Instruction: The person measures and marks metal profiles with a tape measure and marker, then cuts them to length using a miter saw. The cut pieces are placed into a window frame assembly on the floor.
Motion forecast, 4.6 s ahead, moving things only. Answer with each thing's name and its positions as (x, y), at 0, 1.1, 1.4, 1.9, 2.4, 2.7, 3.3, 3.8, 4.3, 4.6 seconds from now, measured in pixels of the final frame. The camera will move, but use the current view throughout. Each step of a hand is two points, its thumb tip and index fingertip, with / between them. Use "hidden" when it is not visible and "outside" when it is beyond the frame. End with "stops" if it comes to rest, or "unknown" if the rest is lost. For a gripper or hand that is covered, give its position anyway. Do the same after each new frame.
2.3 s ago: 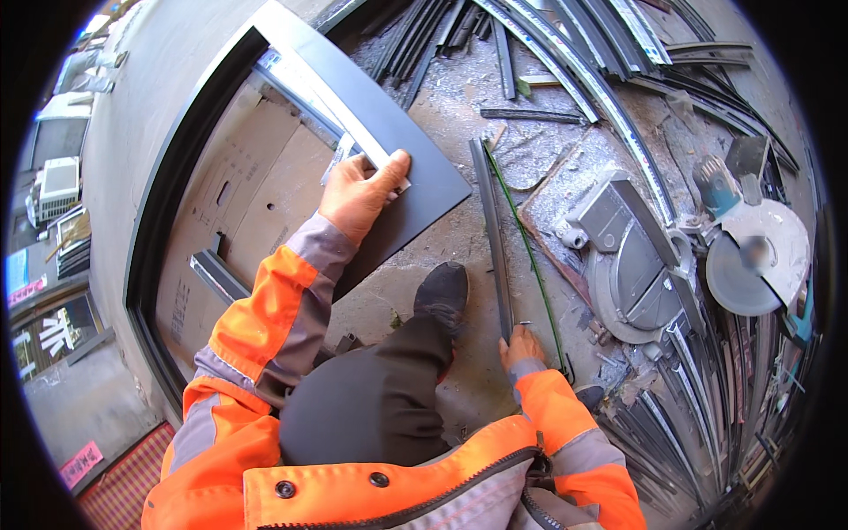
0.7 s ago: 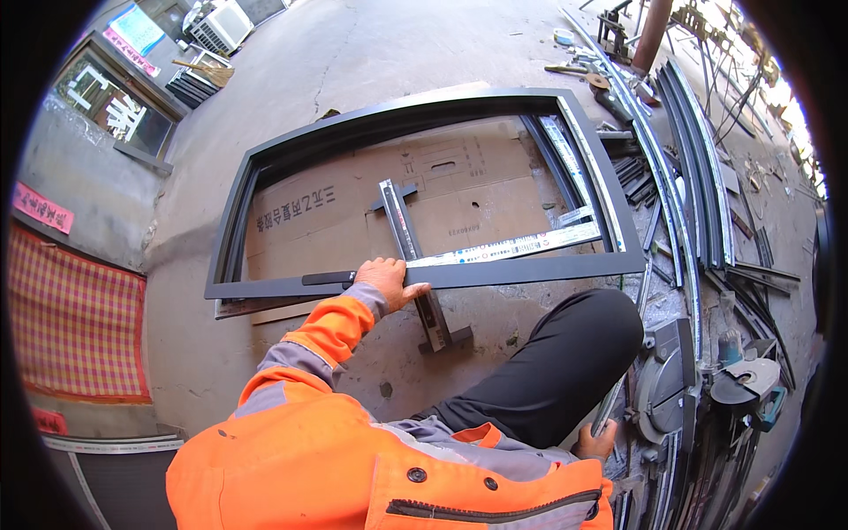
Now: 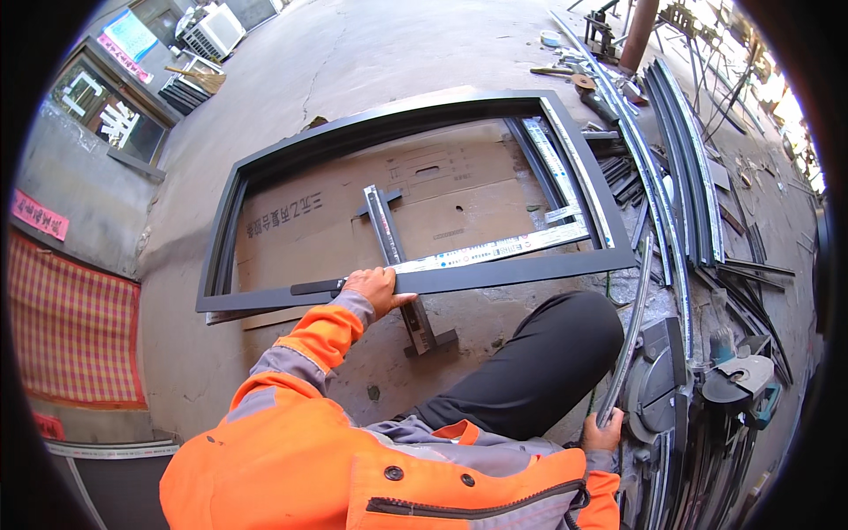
dark grey window sash with handle: (411, 199) (450, 193) (448, 195) (450, 208) (457, 199) (450, 199) (456, 193) (452, 178) (455, 178) (449, 174)
narrow grey metal strip with white film: (633, 331) (632, 319) (619, 313) (624, 315) (620, 298) (635, 267) (621, 254) (617, 318) (624, 325) (619, 327)
left hand: (415, 294)/(384, 279) (501, 261)/(465, 252) (487, 259)/(468, 240) (345, 306)/(328, 289) (349, 323)/(322, 312) (388, 324)/(354, 318) (459, 298)/(423, 301) (510, 243)/(474, 248) (454, 322)/(433, 306) (435, 332)/(420, 319)
right hand: (597, 413)/(606, 411) (594, 405)/(603, 403) (586, 398)/(595, 396) (588, 396)/(596, 396) (594, 382)/(600, 383) (619, 338)/(624, 338) (609, 329)/(617, 331) (589, 402)/(597, 403) (587, 414)/(595, 414) (583, 413)/(593, 413)

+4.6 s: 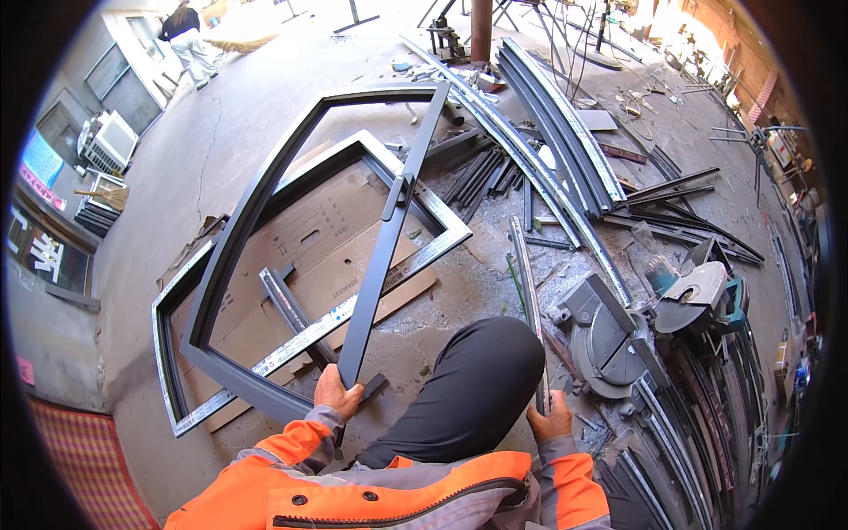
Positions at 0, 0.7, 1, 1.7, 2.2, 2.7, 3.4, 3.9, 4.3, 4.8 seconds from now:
dark grey window sash with handle: (318, 238) (329, 232) (329, 236) (332, 245) (332, 238) (333, 221) (347, 227) (333, 229) (320, 240) (335, 253)
narrow grey metal strip with white film: (534, 311) (530, 318) (534, 320) (533, 323) (533, 327) (533, 322) (542, 280) (417, 271) (350, 322) (346, 331)
left hand: (357, 384)/(341, 377) (374, 392)/(358, 386) (379, 397)/(364, 390) (386, 404)/(371, 399) (390, 392)/(373, 388) (413, 325)/(395, 322) (450, 256)/(426, 266) (455, 320)/(441, 279) (409, 324)/(386, 317) (381, 327)/(358, 330)
right hand: (533, 404)/(544, 400) (525, 406)/(540, 404) (527, 407)/(543, 406) (529, 415)/(545, 403) (533, 420)/(546, 402) (533, 418)/(545, 403) (549, 392)/(564, 373) (523, 337)/(521, 316) (454, 313)/(447, 294) (458, 303)/(461, 274)

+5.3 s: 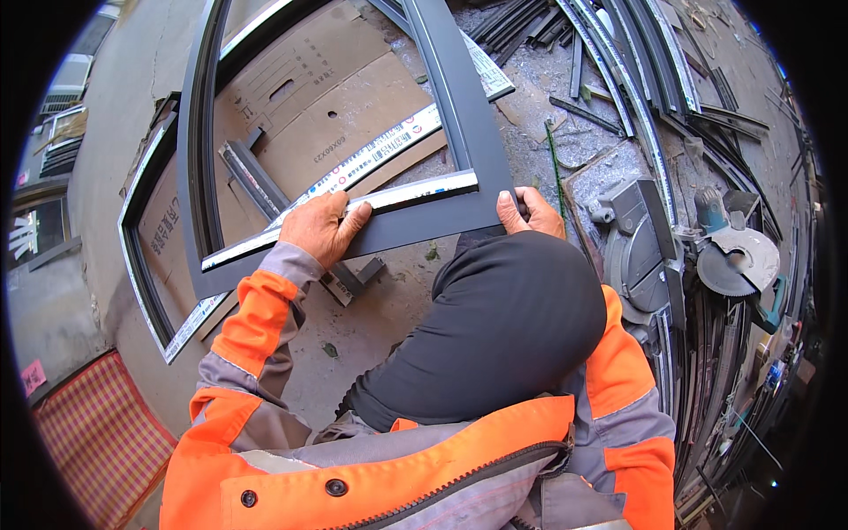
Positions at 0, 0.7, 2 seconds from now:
dark grey window sash with handle: (338, 113) (297, 123) (325, 118)
narrow grey metal strip with white film: (342, 212) (325, 223) (337, 215)
left hand: (368, 207)/(336, 220) (347, 212)/(321, 228) (337, 213)/(307, 232)

